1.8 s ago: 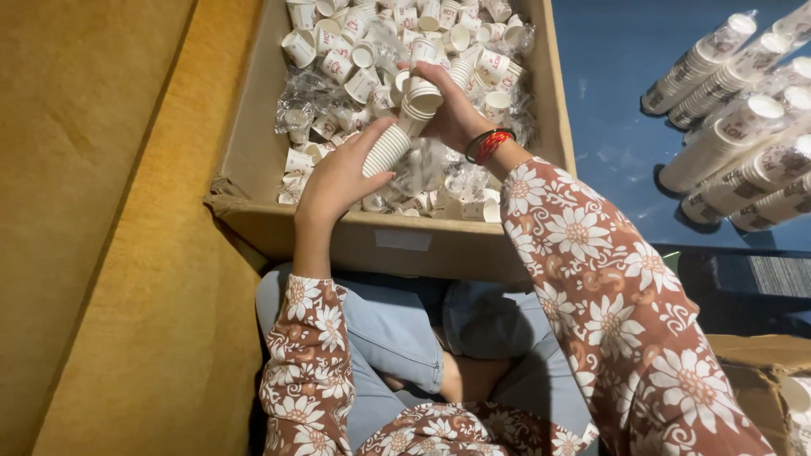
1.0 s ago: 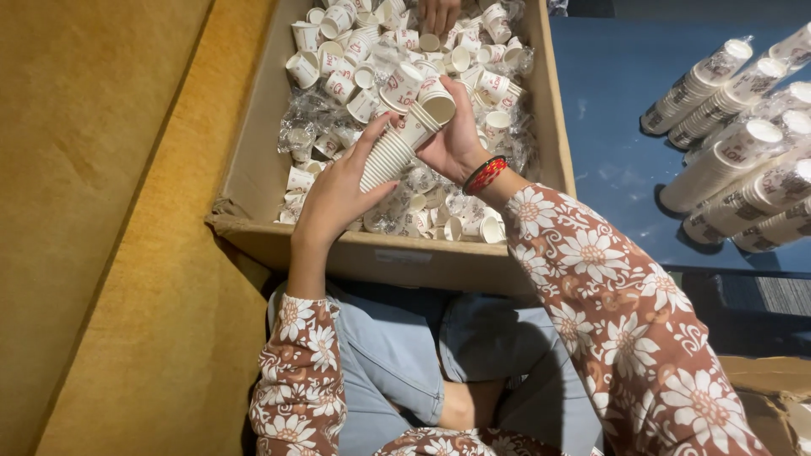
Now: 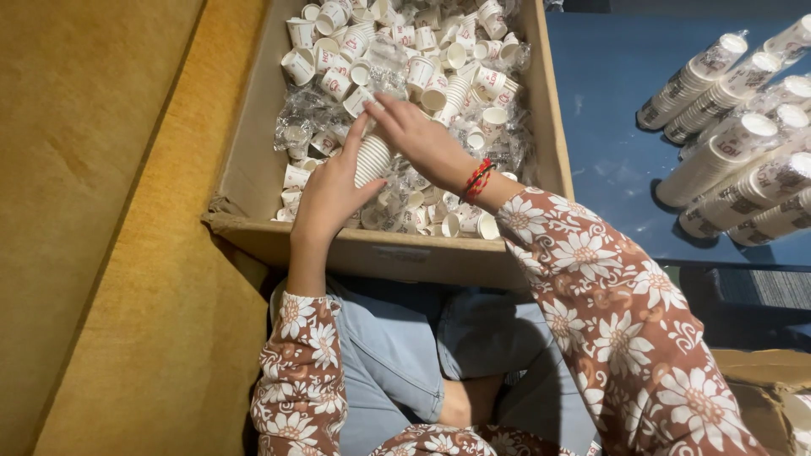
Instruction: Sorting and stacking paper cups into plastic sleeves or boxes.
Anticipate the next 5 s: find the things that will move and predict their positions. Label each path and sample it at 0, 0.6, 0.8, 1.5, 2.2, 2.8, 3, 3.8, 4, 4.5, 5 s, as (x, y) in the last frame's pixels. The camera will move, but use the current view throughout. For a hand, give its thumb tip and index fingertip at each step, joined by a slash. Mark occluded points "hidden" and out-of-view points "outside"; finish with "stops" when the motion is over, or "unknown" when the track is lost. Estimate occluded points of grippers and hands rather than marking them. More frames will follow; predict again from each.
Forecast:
tall stack of white paper cups: (373, 155) (382, 113) (482, 60) (683, 217) (694, 214) (679, 212) stops
clear printed plastic sleeve: hidden hidden hidden hidden hidden hidden hidden hidden hidden (466, 81) (572, 364)
left hand: (382, 182)/(362, 109) (294, 127)/(269, 107) (378, 155)/(336, 108) (398, 211)/(386, 166) (392, 212)/(384, 170) (397, 207)/(387, 168) (401, 206)/(391, 161) (319, 106)/(234, 91) (323, 101)/(236, 89) (326, 100)/(237, 81) (581, 333)/(591, 246)
right hand: (403, 137)/(369, 100) (391, 154)/(391, 103) (469, 146)/(488, 67) (621, 238)/(659, 238) (710, 184)/(799, 162) (604, 181)/(689, 131) (704, 181)/outside (429, 105)/(428, 82) (422, 132)/(424, 115) (479, 86)/(481, 70) (666, 328)/(655, 319)

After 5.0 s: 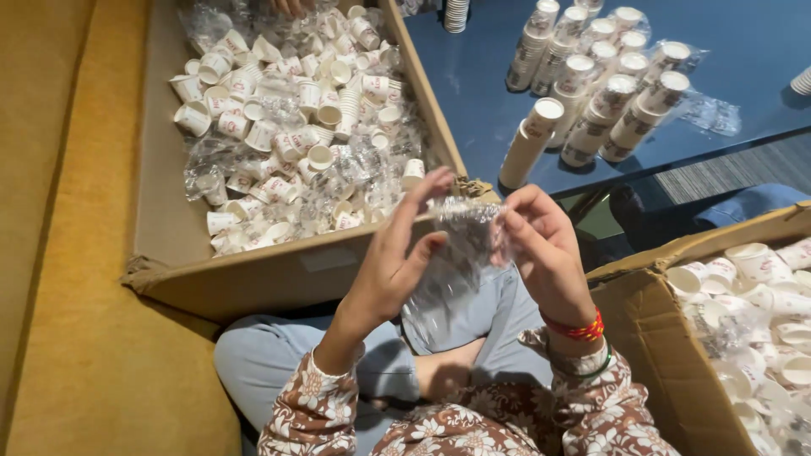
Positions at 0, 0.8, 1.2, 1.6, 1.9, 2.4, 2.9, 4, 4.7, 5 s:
tall stack of white paper cups: (530, 144) (530, 144) (530, 144) (530, 144) (530, 144) (530, 144) (530, 144) (531, 135) (520, 282) (483, 330)
clear printed plastic sleeve: (454, 266) (558, 336) (536, 316) (554, 309) (537, 222) (511, 92) (519, 138) (518, 140) (495, 306) (472, 347)
left hand: (433, 233)/(431, 172) (530, 306)/(517, 257) (537, 310)/(538, 299) (550, 286)/(549, 285) (542, 191)/(552, 197) (515, 93)/(516, 97) (506, 129)/(502, 137) (504, 155)/(514, 146) (491, 260)/(491, 257) (473, 284)/(467, 282)
right hand: (513, 214)/(506, 211) (520, 277)/(524, 266) (547, 258)/(541, 258) (575, 228)/(524, 232) (566, 197)/(539, 192) (553, 107)/(552, 113) (536, 153)/(535, 154) (531, 172)/(533, 160) (536, 238)/(524, 235) (528, 270)/(523, 267)

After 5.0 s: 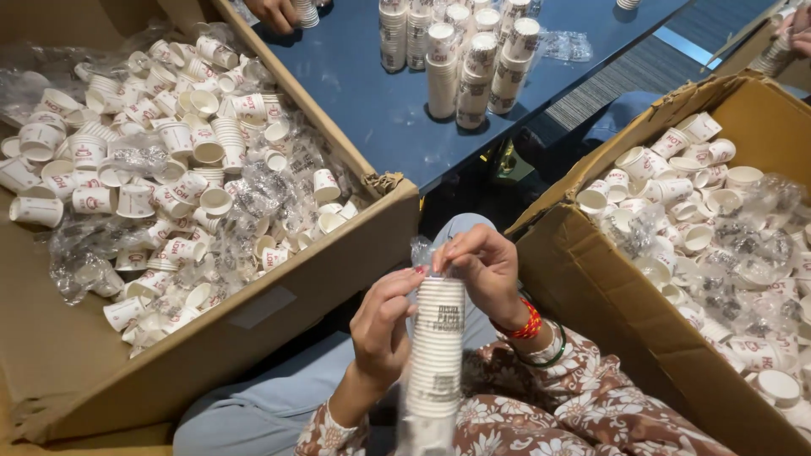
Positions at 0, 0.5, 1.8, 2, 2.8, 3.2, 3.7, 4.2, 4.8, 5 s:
tall stack of white paper cups: (435, 361) (409, 360) (341, 317) (342, 324) (364, 338) (378, 353) (385, 306) (381, 303) (375, 326) (375, 340)
clear printed plastic sleeve: (435, 361) (415, 354) (347, 312) (348, 319) (368, 337) (381, 352) (389, 308) (386, 300) (379, 325) (379, 339)
left hand: (414, 297)/(407, 299) (398, 334)/(390, 290) (317, 315)/(309, 286) (303, 316)/(314, 310) (334, 333)/(335, 325) (362, 351)/(330, 334) (414, 305)/(380, 250) (411, 301)/(375, 260) (370, 303)/(345, 256) (406, 310)/(371, 270)
right hand: (461, 262)/(456, 260) (415, 344)/(413, 332) (372, 348)/(375, 288) (375, 352)/(367, 295) (371, 353)/(357, 291) (381, 353)/(379, 330) (417, 264)/(409, 264) (396, 259)/(395, 253) (396, 265)/(388, 272) (392, 261)/(378, 262)

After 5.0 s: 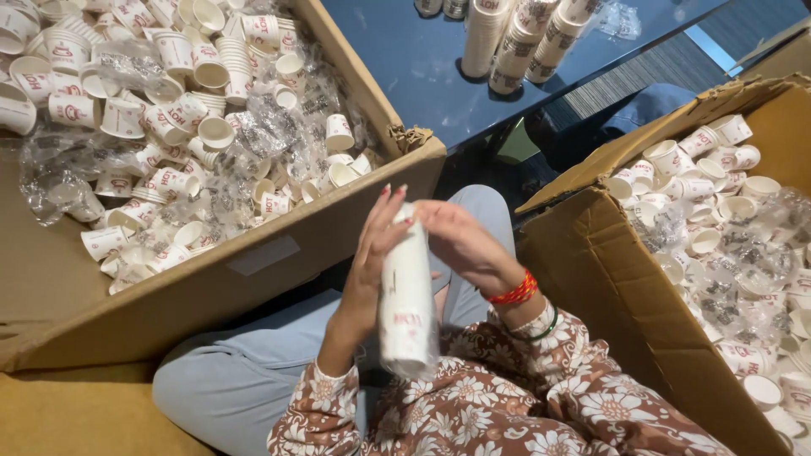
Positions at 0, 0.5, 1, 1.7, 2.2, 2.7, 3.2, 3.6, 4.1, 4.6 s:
tall stack of white paper cups: (405, 294) (332, 272) (487, 171) (518, 44) (524, 25) (531, 7) outside outside stops
clear printed plastic sleeve: (405, 294) (332, 272) (487, 171) (518, 44) (524, 25) (531, 7) outside outside stops
left hand: (432, 268)/(407, 220) (398, 253)/(358, 226) (415, 242)/(365, 198) (293, 216)/(286, 200) (294, 214)/(288, 198) (291, 214)/(287, 202) (287, 213)/(281, 201) (295, 216)/(287, 201) (296, 213)/(289, 201) (305, 212)/(297, 198)
right hand: (422, 216)/(405, 215) (395, 279)/(383, 227) (445, 221)/(449, 194) (475, 96)/(519, 81) (472, 77)/(573, 41) (481, 63)/(573, 19) (478, 47)/(568, 10) (479, 55)/(561, 27) (428, 70)/(427, 58) (208, 74)/(197, 50)

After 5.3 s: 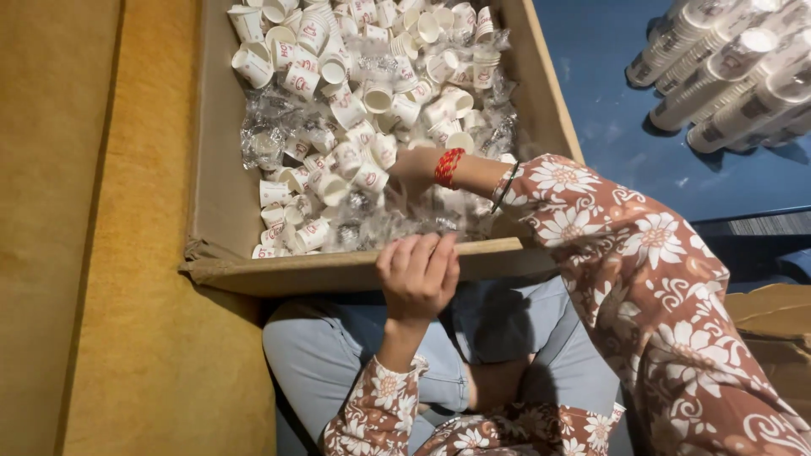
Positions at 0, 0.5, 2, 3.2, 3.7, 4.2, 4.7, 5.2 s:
short stack of white paper cups: (392, 108) (369, 134) (386, 164) (359, 156) (363, 158) (370, 163) stops
white paper cup with red print: hidden hidden hidden hidden (369, 128) (385, 143) (379, 145) hidden
left hand: (451, 248)/(448, 230) (383, 176)/(353, 100) (399, 195)/(384, 142) (380, 185)/(346, 131) (384, 183)/(342, 127) (395, 185)/(363, 136) (393, 183)/(365, 120) (391, 191)/(370, 142)
right hand: (416, 204)/(398, 195) (369, 163)/(357, 125) (424, 147)/(412, 129) (408, 133)/(400, 138) (399, 132)/(384, 128) (392, 139)/(380, 125) (372, 119)/(368, 112) (441, 69)/(448, 59)

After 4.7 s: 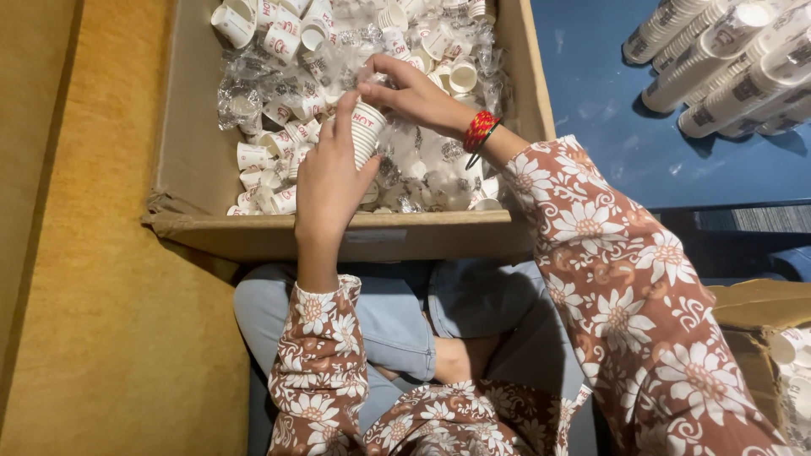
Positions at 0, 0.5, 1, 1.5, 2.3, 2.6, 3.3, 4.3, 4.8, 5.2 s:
short stack of white paper cups: (362, 142) (366, 145) (369, 151) (372, 156) (360, 155) (361, 156) (357, 147) (355, 138) (358, 139) (365, 150)
left hand: (378, 158)/(351, 91) (376, 166)/(358, 115) (381, 173)/(363, 119) (382, 175)/(366, 123) (373, 174)/(357, 122) (375, 173)/(360, 122) (375, 166)/(350, 107) (372, 163)/(333, 95) (373, 164)/(345, 104) (373, 175)/(356, 115)
right hand: (363, 93)/(361, 86) (441, 49)/(450, 40) (447, 183)/(448, 160) (467, 188)/(463, 178) (465, 189)/(468, 168) (451, 179)/(455, 156) (367, 111)/(388, 108) (367, 105)/(384, 116) (357, 96)/(351, 90) (412, 61)/(405, 51)

